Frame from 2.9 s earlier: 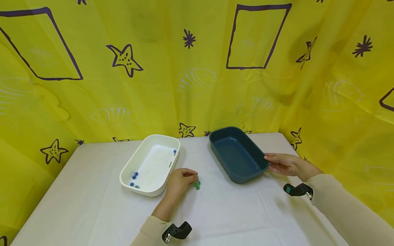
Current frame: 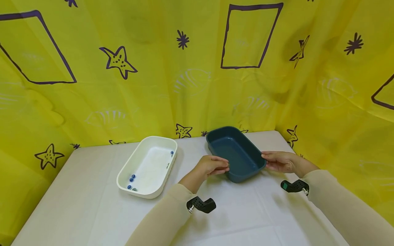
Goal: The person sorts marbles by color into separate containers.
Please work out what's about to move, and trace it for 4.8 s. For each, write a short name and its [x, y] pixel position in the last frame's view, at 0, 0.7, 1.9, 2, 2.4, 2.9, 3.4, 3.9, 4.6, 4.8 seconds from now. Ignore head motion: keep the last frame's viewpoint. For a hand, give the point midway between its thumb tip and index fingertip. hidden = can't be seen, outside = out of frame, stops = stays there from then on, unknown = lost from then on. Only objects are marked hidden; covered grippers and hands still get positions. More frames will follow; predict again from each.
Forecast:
left hand: [232, 163] [216, 164] [195, 182] [195, 183] stops

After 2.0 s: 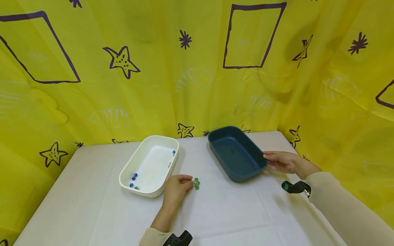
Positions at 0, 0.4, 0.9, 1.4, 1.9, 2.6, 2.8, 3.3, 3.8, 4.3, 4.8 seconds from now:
green glass marble: [195, 184] [195, 184] [195, 184] [195, 183] [195, 183] [194, 183] [194, 182] [195, 182] [197, 181] [198, 179] [202, 174]
left hand: [196, 182] [196, 183] [197, 184] [197, 184] [197, 185] [197, 185] [196, 185] [197, 184] [198, 182] [200, 180] [204, 174]

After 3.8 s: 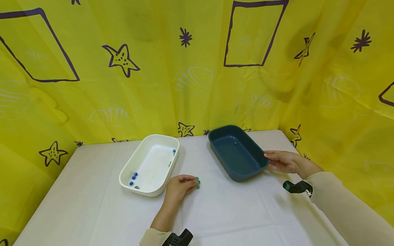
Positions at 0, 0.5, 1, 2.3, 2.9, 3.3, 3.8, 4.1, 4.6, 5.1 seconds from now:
green glass marble: [198, 180] [199, 178] [202, 173] [224, 164] [231, 165] [233, 164] [244, 164] stops
left hand: [199, 182] [200, 179] [205, 173] [225, 164] [231, 165] [233, 165] [233, 165] [225, 164] [206, 165] [199, 172]

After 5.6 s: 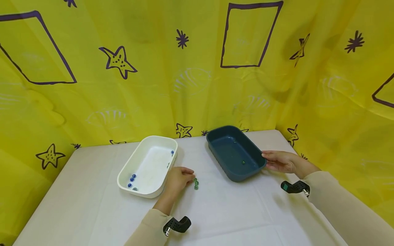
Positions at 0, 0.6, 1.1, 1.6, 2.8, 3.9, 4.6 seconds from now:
green glass marble: [195, 180] [196, 179] [195, 178] [195, 178] [197, 172] [204, 169] [212, 166]
left hand: [197, 176] [199, 178] [199, 179] [198, 179] [199, 172] [206, 169] [214, 166]

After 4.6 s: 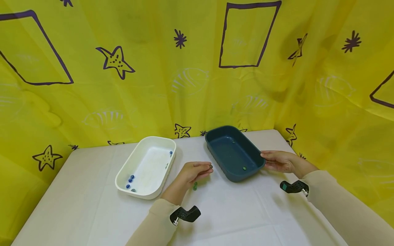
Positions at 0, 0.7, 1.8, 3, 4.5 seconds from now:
green glass marble: [211, 166] [220, 164] [229, 162] hidden [244, 164]
left hand: [213, 166] [222, 164] [230, 163] [221, 163] [198, 182]

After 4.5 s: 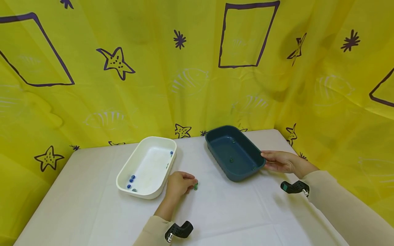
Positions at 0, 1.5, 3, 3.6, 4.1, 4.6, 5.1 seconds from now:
green glass marble: [196, 184] [196, 183] [195, 179] [198, 174] [202, 171] [208, 168] [213, 165]
left hand: [199, 182] [199, 183] [197, 178] [199, 175] [204, 171] [209, 168] [215, 164]

